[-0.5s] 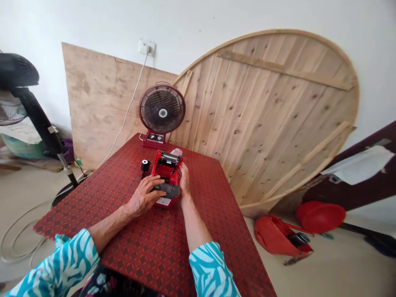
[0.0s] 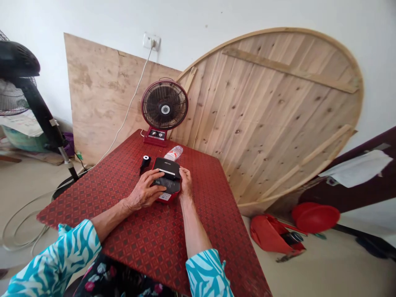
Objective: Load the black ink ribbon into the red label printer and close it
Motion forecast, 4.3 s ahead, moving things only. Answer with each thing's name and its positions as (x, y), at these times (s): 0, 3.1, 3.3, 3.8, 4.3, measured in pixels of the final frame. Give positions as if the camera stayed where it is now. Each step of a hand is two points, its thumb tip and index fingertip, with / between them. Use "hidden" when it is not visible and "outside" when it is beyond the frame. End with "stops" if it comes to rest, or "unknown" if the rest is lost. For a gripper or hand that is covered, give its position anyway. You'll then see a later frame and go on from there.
left hand: (160, 191)/(165, 189) (153, 176)/(158, 164) (162, 170)/(169, 168) (164, 176)/(166, 177) (167, 176)/(172, 170)

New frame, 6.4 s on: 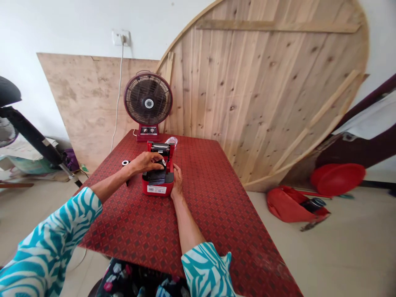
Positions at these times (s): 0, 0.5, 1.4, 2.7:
left hand: (162, 167)/(163, 162) (161, 172)/(163, 168) (161, 170)/(162, 172) (158, 187)/(166, 185)

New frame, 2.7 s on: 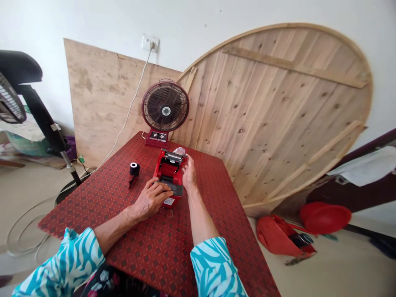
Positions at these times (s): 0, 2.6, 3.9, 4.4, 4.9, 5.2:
black ink ribbon roll with white core: (167, 173) (167, 173) hidden (172, 173) (145, 158) (146, 164)
left hand: (165, 197)/(174, 196) (154, 178)/(154, 168) unknown

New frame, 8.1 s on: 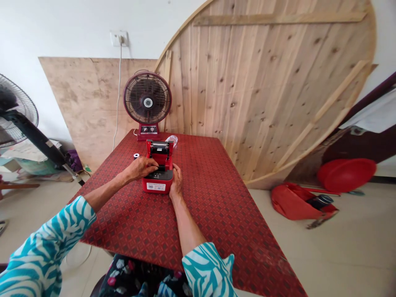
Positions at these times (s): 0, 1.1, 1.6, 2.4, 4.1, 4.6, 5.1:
left hand: (156, 168)/(159, 169) (156, 185)/(160, 181) (156, 186)/(161, 181) (150, 166)/(147, 156) (146, 171)/(148, 159) stops
right hand: (174, 169)/(172, 165) (177, 162)/(174, 159) (174, 159)/(174, 159) (171, 164)/(174, 156) unknown

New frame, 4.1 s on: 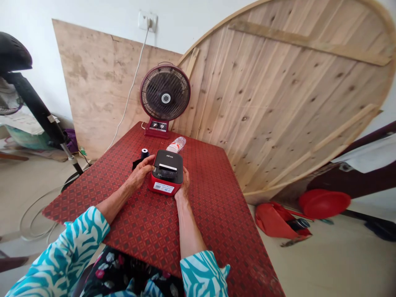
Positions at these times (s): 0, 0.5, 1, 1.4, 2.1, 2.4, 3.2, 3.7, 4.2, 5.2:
black ink ribbon roll with white core: (145, 153) (145, 153) (145, 153) (145, 153) (145, 153) (145, 153) (145, 153) (145, 146) (170, 152) (168, 162)
black ink ribbon roll with white core: (167, 167) (167, 167) (167, 167) (167, 167) (168, 160) (165, 153) (130, 156) (134, 163) stops
left hand: (155, 169)/(157, 156) (155, 168)/(157, 157) (155, 170)/(158, 157) (165, 161)/(168, 156) (165, 163)/(171, 160) (161, 156)/(167, 147) (139, 149)/(137, 146) (146, 148)/(142, 144) (170, 155)/(169, 144) (165, 165)/(170, 166)

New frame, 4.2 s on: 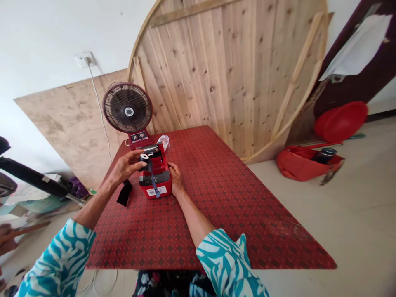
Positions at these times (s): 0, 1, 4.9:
black ink ribbon roll with white core: (144, 161) (154, 169) hidden
left hand: (145, 163)/(145, 154) (153, 173)/(158, 170) (142, 179)/(146, 169)

